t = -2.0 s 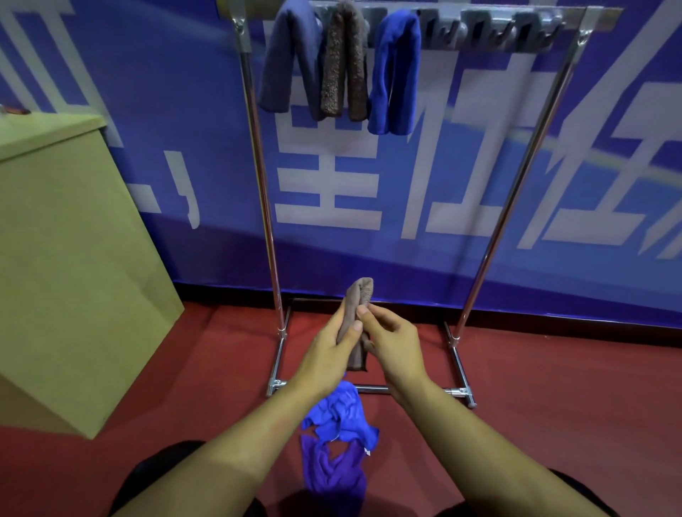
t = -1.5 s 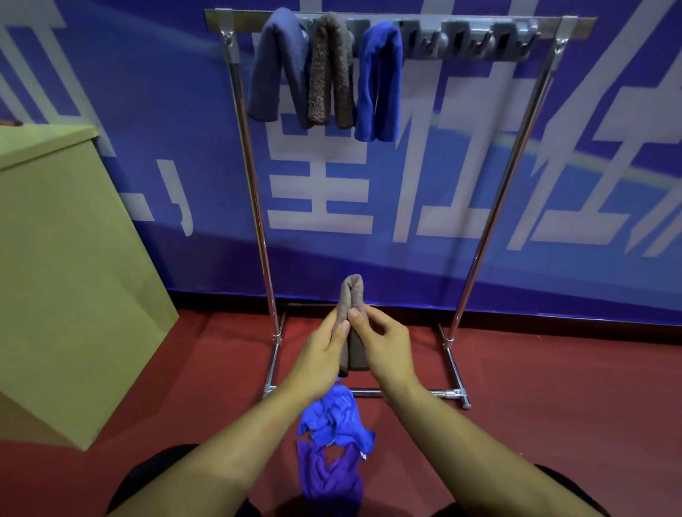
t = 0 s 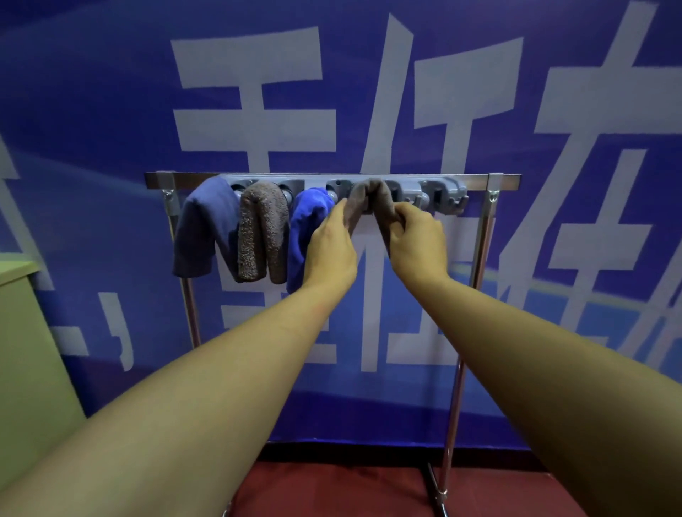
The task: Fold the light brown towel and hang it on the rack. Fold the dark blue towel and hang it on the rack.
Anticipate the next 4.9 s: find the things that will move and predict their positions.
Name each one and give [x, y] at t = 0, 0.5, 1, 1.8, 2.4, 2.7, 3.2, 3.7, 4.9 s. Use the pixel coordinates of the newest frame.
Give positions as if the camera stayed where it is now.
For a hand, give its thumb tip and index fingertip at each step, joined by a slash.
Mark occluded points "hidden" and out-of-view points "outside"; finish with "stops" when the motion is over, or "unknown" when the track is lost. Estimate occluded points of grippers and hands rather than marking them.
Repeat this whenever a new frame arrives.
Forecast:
light brown towel: [372, 192] [366, 212] [364, 242] stops
left hand: [341, 225]/[352, 199] [350, 267]/[349, 268] [317, 350]/[311, 324] outside outside outside outside outside outside/[163, 515]
right hand: [397, 218]/[384, 214] [377, 248]/[376, 252] [357, 340]/[373, 318] outside outside outside outside outside outside

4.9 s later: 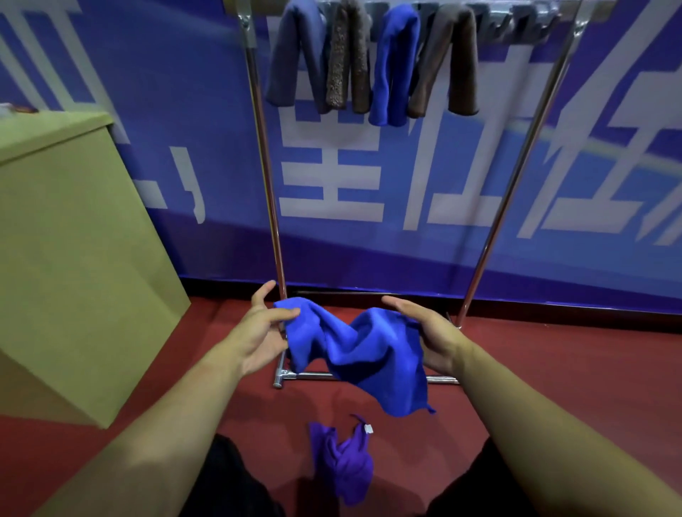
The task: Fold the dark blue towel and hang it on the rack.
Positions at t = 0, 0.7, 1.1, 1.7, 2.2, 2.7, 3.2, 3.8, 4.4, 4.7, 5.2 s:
dark blue towel: [360, 348] [343, 337] [355, 342] [363, 309] [360, 313] [360, 326] [359, 328] [359, 331] [360, 321] [361, 335] [363, 336]
left hand: [297, 316]/[281, 282] [268, 309]/[263, 298] [274, 306]/[282, 300] [269, 288]/[265, 282] [283, 300]/[266, 275] [283, 308]/[266, 280] [277, 306]/[271, 295] [286, 323]/[280, 312] [277, 298]/[277, 315] [282, 301]/[279, 317] [289, 315]/[291, 316]
right hand: [393, 307]/[380, 300] [425, 307]/[419, 297] [432, 301]/[430, 295] [457, 283]/[456, 288] [431, 302]/[449, 277] [433, 311]/[454, 283] [439, 305]/[443, 298] [428, 326]/[432, 320] [433, 303]/[440, 315] [430, 311]/[447, 331] [428, 320]/[431, 325]

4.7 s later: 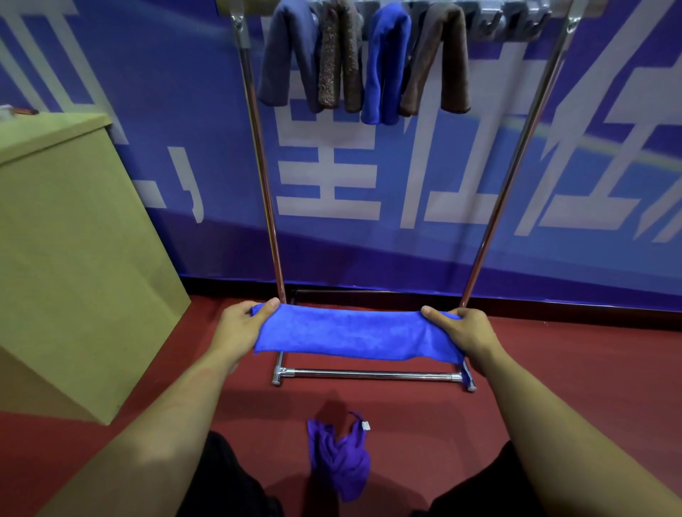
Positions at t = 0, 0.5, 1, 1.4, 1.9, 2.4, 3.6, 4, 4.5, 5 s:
dark blue towel: [355, 333] [357, 333] [355, 333] [354, 324] [350, 318] [351, 313] [298, 387] [351, 386] [352, 367] [367, 359]
left hand: [276, 299]/[273, 315] [284, 313]/[285, 314] [274, 314]/[271, 300] [280, 318]/[280, 305] [275, 322]/[280, 307] [253, 312]/[268, 307] [330, 363]/[340, 323] [342, 345]/[345, 306] [320, 306]/[312, 278] [317, 309]/[305, 301]
right hand: [423, 308]/[439, 328] [422, 317]/[425, 323] [430, 315]/[432, 309] [429, 312]/[430, 312] [432, 317]/[419, 306] [442, 292]/[433, 307] [336, 376]/[336, 340] [335, 371]/[338, 366] [335, 356]/[338, 373] [353, 332]/[342, 336]

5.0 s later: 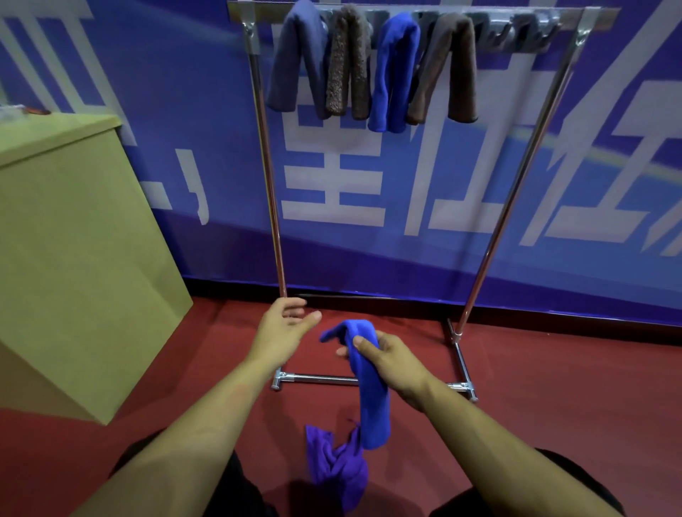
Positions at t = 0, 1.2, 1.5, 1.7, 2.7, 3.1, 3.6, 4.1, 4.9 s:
dark blue towel: [368, 368] [350, 325] [356, 333] [362, 327] [500, 149] outside [521, 18] [506, 54] [489, 79]
left hand: [319, 315]/[307, 307] [337, 317]/[344, 297] [343, 319]/[350, 299] [353, 321]/[355, 295] [468, 161]/[466, 120] [513, 4]/outside [482, 40]/[492, 29] [473, 110]/[469, 102] [348, 353]/[343, 343]
right hand: [355, 339]/[344, 344] [357, 322]/[363, 310] [369, 309]/[375, 314] [373, 304]/[378, 310] [488, 156]/[488, 127] [562, 9]/outside [521, 63]/[527, 45] [499, 98]/[504, 84] [379, 350]/[384, 338]

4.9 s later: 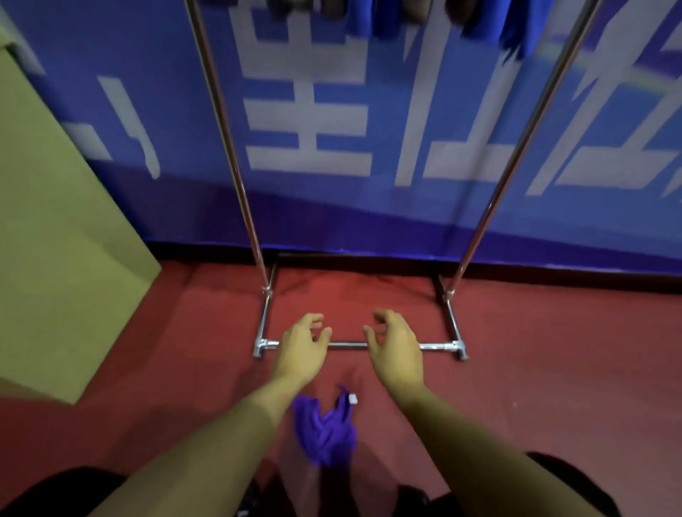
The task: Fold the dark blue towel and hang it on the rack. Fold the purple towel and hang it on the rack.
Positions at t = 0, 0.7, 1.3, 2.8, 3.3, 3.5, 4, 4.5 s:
purple towel: [326, 431] [322, 421] [327, 417] [322, 315] [337, 328] [336, 314] [335, 313] [334, 293]
left hand: [329, 330]/[324, 318] [313, 416]/[304, 424] [326, 412]/[325, 415] [323, 285]/[336, 286] [306, 271]/[316, 291] [293, 265]/[290, 302] [244, 251]/[242, 290] [245, 246]/[251, 248]
right hand: [365, 326]/[371, 312] [330, 415]/[356, 403] [324, 398]/[332, 423] [347, 266]/[331, 262] [383, 257]/[369, 259] [386, 262]/[375, 267] [422, 260]/[410, 262] [426, 247]/[426, 243]

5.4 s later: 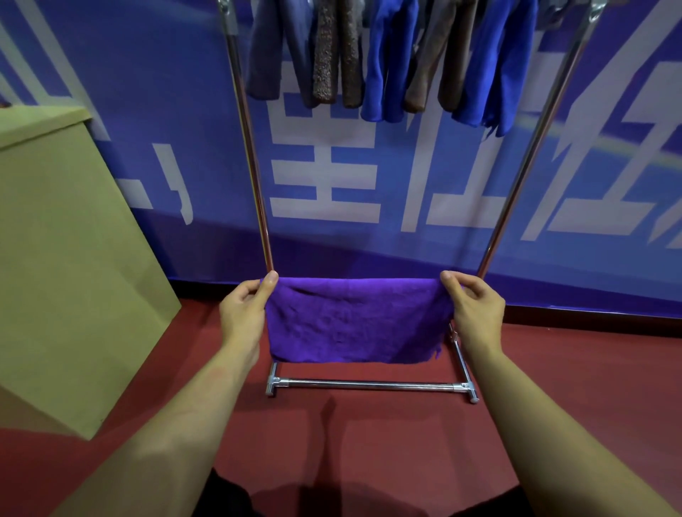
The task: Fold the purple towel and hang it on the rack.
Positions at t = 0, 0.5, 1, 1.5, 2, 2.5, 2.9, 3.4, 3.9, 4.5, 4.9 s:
purple towel: [357, 319] [359, 315] [359, 320] [359, 321] [357, 327] [359, 324] [362, 310] [360, 306] [359, 306] [334, 344] [300, 387]
left hand: [275, 272]/[275, 285] [300, 303]/[281, 271] [295, 301]/[278, 273] [288, 302]/[296, 297] [285, 322]/[294, 318] [283, 299]/[276, 288] [281, 283]/[279, 278] [282, 282]/[275, 273] [284, 289]/[265, 271] [309, 308]/[309, 301] [330, 343]/[334, 335]
right hand: [446, 274]/[446, 275] [414, 300]/[443, 260] [422, 299]/[452, 263] [424, 313]/[414, 305] [426, 293]/[431, 274] [429, 291]/[427, 288] [445, 277]/[445, 279] [431, 283]/[440, 270] [428, 290]/[453, 267] [429, 315]/[432, 309] [357, 355]/[357, 333]

